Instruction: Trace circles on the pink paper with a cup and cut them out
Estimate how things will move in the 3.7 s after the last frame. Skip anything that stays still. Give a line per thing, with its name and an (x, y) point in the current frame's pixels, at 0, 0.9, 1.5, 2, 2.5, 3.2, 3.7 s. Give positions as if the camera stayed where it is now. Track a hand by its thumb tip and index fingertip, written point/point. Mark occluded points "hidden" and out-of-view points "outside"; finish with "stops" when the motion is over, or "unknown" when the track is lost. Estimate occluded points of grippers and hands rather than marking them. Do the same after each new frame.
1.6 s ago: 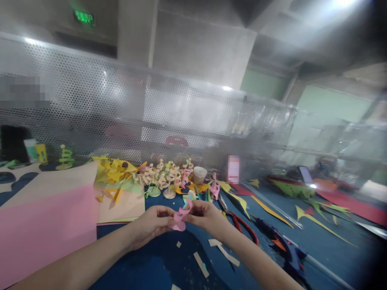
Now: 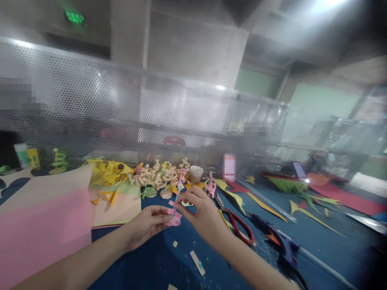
pink paper spiral tree: (175, 212) (174, 210) (174, 208) (173, 206) (169, 199) (171, 205) (172, 206)
dark blue glue gun: (279, 241) (279, 241) (277, 225) (276, 216) (208, 220) (204, 224) (200, 228)
left hand: (174, 218)/(173, 214) (173, 215)/(172, 212) (173, 215)/(171, 211) (173, 213)/(171, 209) (168, 208)/(166, 204) (173, 212)/(170, 208) (172, 213)/(170, 209)
right hand: (178, 204)/(177, 206) (185, 206)/(196, 211) unknown

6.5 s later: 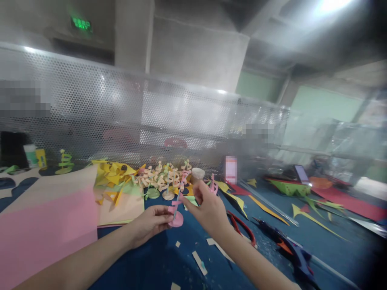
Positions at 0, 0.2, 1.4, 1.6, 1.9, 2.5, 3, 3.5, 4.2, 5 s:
pink paper spiral tree: (177, 212) (174, 208) (175, 213) (176, 214) (177, 214) (190, 183) (186, 183) stops
left hand: (178, 218)/(177, 214) (176, 215)/(175, 207) (179, 219)/(177, 213) (180, 220)/(177, 215) (180, 221)/(178, 214) (180, 221)/(179, 216) (178, 222)/(179, 218) (179, 222)/(179, 219) (178, 223)/(180, 222) (180, 226)/(176, 227)
right hand: (183, 196)/(194, 199) (185, 200)/(187, 209) (176, 216)/(175, 214) (176, 217)/(176, 214) (176, 217)/(176, 212) (188, 182)/(190, 183) (184, 184)/(186, 184) unknown

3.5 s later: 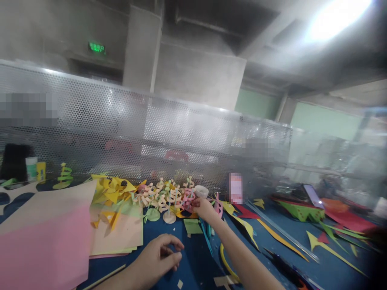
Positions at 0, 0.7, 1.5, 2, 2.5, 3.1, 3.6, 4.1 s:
pink paper sheet: (45, 251) (45, 251) (45, 251) (45, 251) (45, 251) (27, 283) outside (48, 250)
left hand: (182, 257)/(182, 250) (181, 257)/(183, 255) (184, 262)/(179, 262) (184, 260)/(178, 281) (110, 248)/(118, 233) (75, 242)/(92, 215) (64, 224)/(62, 224) (69, 186)/(73, 185)

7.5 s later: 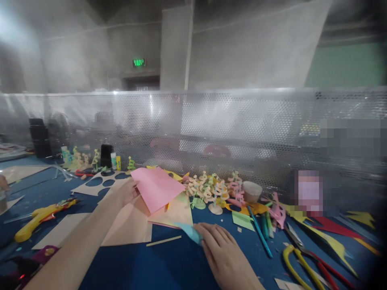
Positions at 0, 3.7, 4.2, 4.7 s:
pink paper sheet: (156, 188) hidden (248, 281) (248, 281)
light blue paper square: (190, 233) (191, 214) stops
paper cup: (252, 192) (257, 187) (265, 178) (244, 248)
right hand: (204, 240)/(192, 226) (260, 193)/(257, 183) (269, 178)/(269, 176) (249, 264)/(251, 263)

